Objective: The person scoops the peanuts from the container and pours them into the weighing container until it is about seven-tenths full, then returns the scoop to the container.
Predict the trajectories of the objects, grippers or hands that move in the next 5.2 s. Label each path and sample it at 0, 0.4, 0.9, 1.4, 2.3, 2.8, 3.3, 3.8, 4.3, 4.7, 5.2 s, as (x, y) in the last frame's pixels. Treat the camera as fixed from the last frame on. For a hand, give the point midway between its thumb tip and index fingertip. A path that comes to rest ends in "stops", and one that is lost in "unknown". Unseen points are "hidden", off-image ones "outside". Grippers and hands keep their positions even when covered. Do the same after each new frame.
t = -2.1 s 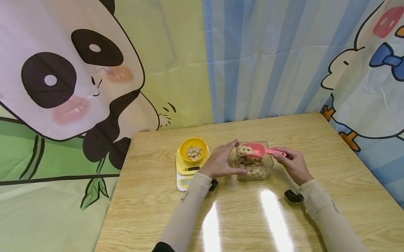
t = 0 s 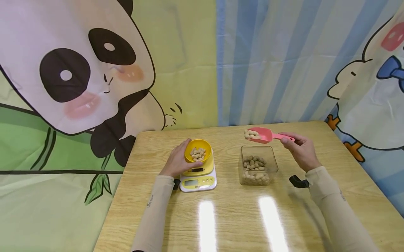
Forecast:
pink plastic scoop: (266, 136) (258, 126) (239, 118) (223, 129) (217, 139) (237, 135) (263, 138) (271, 148) (270, 149) (269, 150) (266, 154)
scoopful of peanuts: (251, 134) (244, 126) (225, 119) (211, 132) (199, 150) hidden hidden hidden hidden hidden hidden
right hand: (281, 138) (273, 127) (253, 117) (235, 126) (222, 137) (248, 131) (278, 134) (280, 144) (272, 147) (271, 149) (270, 152)

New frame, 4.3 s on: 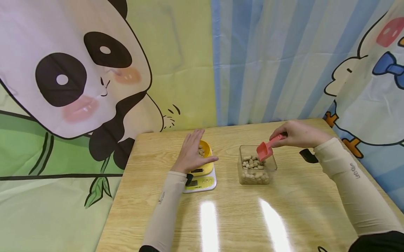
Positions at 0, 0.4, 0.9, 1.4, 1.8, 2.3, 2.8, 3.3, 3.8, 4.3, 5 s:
pink plastic scoop: (268, 148) (266, 149) (263, 153) (263, 155) (263, 158) (257, 157) (256, 160) (256, 162) (258, 161) (261, 159) (262, 156)
left hand: (209, 143) (237, 152) (247, 159) (247, 160) (247, 160) (247, 160) (247, 160) (247, 159) (247, 160) (245, 159) (229, 154)
right hand: (270, 146) (268, 148) (268, 151) (269, 152) (268, 154) (267, 153) (262, 157) (264, 158) (269, 156) (274, 155) (274, 154)

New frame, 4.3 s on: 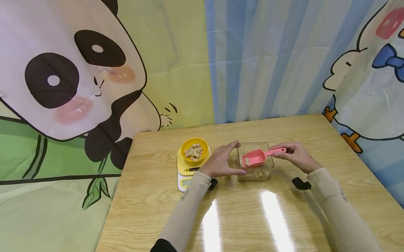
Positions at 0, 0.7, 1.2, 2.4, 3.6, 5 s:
pink plastic scoop: (259, 157) (260, 154) (263, 149) (243, 120) (211, 139) (258, 147)
scoopful of peanuts: (246, 162) (244, 157) (247, 152) (227, 122) (196, 148) hidden
left hand: (242, 157) (227, 152) (198, 146) unknown
right hand: (272, 152) (271, 151) (276, 148) (256, 117) (219, 133) (271, 144)

